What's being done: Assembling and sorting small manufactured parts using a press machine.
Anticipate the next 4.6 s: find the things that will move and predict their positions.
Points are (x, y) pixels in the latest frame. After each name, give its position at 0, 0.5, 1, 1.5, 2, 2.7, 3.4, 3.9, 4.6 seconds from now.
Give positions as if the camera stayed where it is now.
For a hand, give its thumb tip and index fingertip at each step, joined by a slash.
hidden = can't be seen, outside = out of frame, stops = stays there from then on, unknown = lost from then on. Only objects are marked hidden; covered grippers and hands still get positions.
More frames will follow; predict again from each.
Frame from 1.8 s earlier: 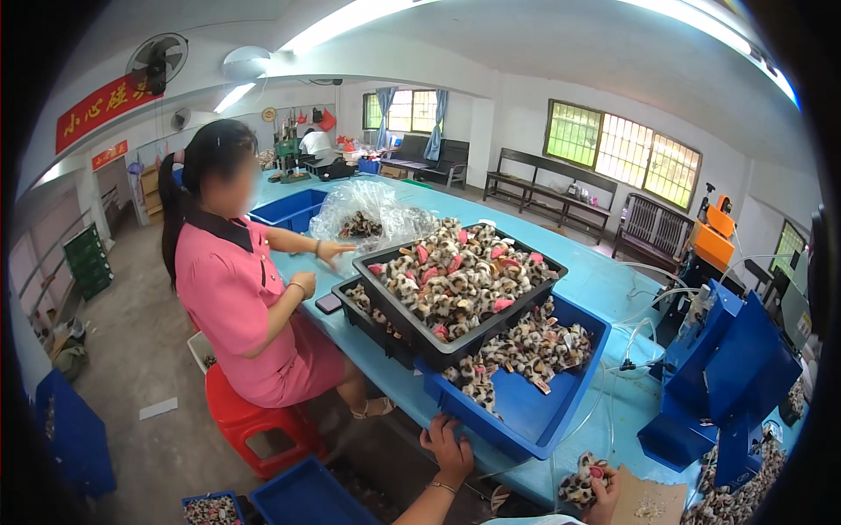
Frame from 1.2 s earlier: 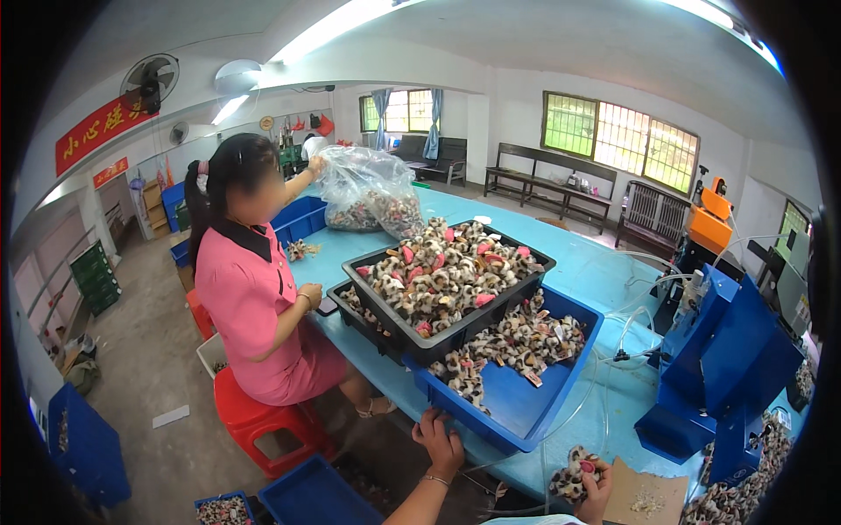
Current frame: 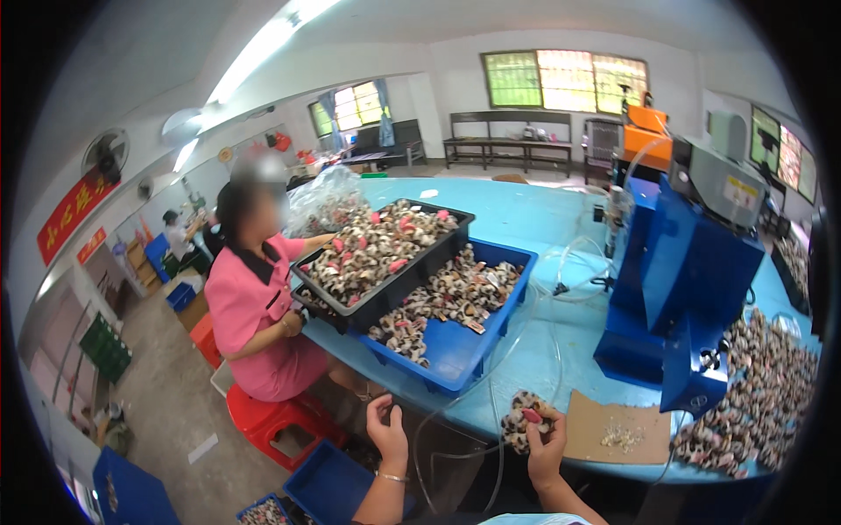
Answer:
leopard-print furry scrunchie with pink tag: (526, 421) (564, 459) (585, 482) (551, 480) (525, 499) (537, 506) (530, 507) (536, 505) hidden
black smartphone: (297, 307) (297, 307) (297, 307) (297, 307) (297, 307) (297, 307) (411, 308) (495, 216) (526, 243)
left hand: (395, 408)/(390, 399) (546, 459)/(556, 444) (572, 497)/(574, 482) (563, 489)/(551, 488) (430, 432)/(451, 445) (363, 336)/(381, 348) (390, 330)/(399, 333) (480, 215)/(482, 221) (509, 228)/(511, 233)
right hand: (530, 424)/(539, 411) (559, 476)/(583, 450) (598, 481)/(580, 491) (553, 485)/(559, 479) (544, 494)/(540, 491) (552, 502)/(549, 499) (544, 504)/(540, 500) (552, 505)/(553, 499) (584, 490)/(586, 486)

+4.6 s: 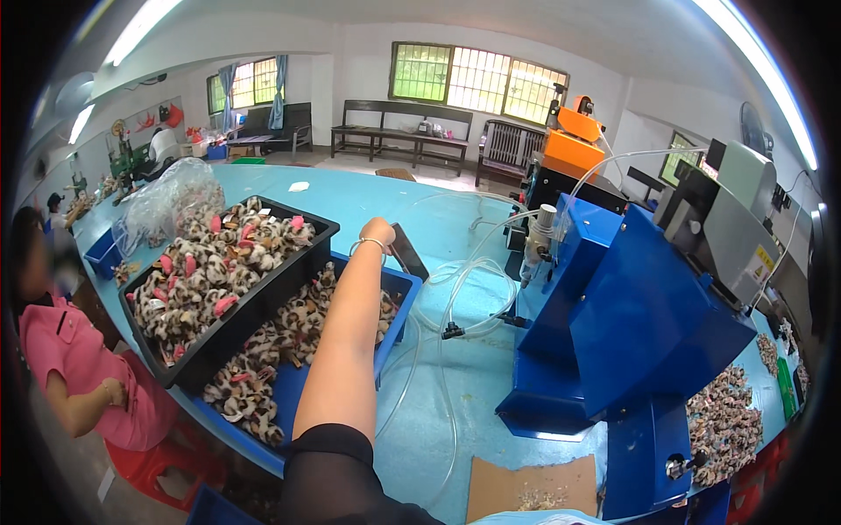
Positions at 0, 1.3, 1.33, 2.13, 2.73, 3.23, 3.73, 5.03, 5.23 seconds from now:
leopard-print furry scrunchie with pink tag: hidden hidden hidden outside outside outside outside outside (553, 521)
black smartphone: (407, 253) (406, 266) (403, 264) (423, 293) stops
left hand: (387, 234)/(389, 240) (385, 247)/(387, 249) (384, 246)/(387, 249) (412, 309)/(403, 293) outside outside outside outside/(552, 522) (553, 511)/(556, 510)
right hand: outside (494, 524)/(495, 521) (493, 524)/(494, 521) outside outside outside outside outside outside/(570, 517)

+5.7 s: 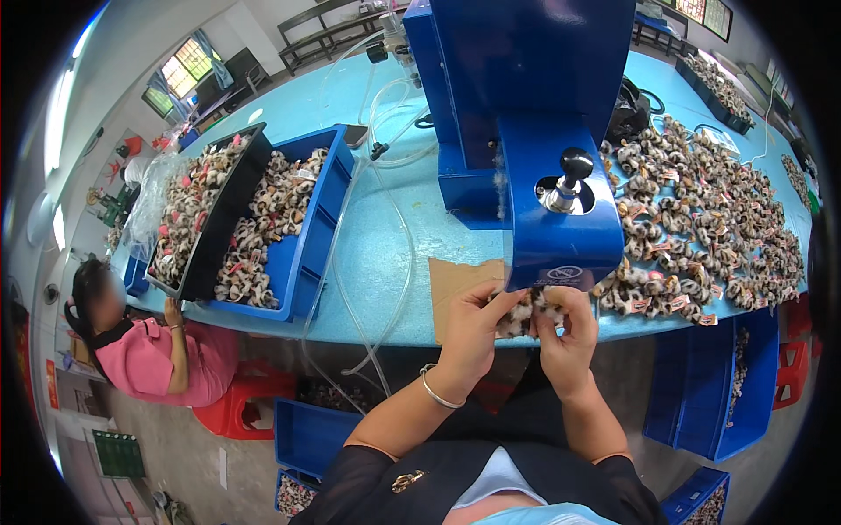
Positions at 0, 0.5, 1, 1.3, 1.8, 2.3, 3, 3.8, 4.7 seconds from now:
leopard-print furry scrunchie with pink tag: (528, 312) (525, 311) (527, 310) (533, 311) (539, 307) (522, 308) (539, 337) (589, 242) (600, 263)
left hand: (519, 289)/(525, 287) (512, 290)/(520, 286) (514, 289)/(521, 283) (522, 286)/(529, 282) (529, 277)/(535, 273) (503, 281)/(514, 275) (520, 369)/(529, 339) (479, 389)/(492, 385) (498, 416)/(503, 418)
right hand: (540, 312)/(544, 297) (537, 308)/(542, 297) (538, 307)/(544, 296) (543, 310)/(550, 295) (542, 305)/(551, 288) (531, 304)/(539, 287) (557, 343)/(570, 329) (597, 233)/(604, 220) outside

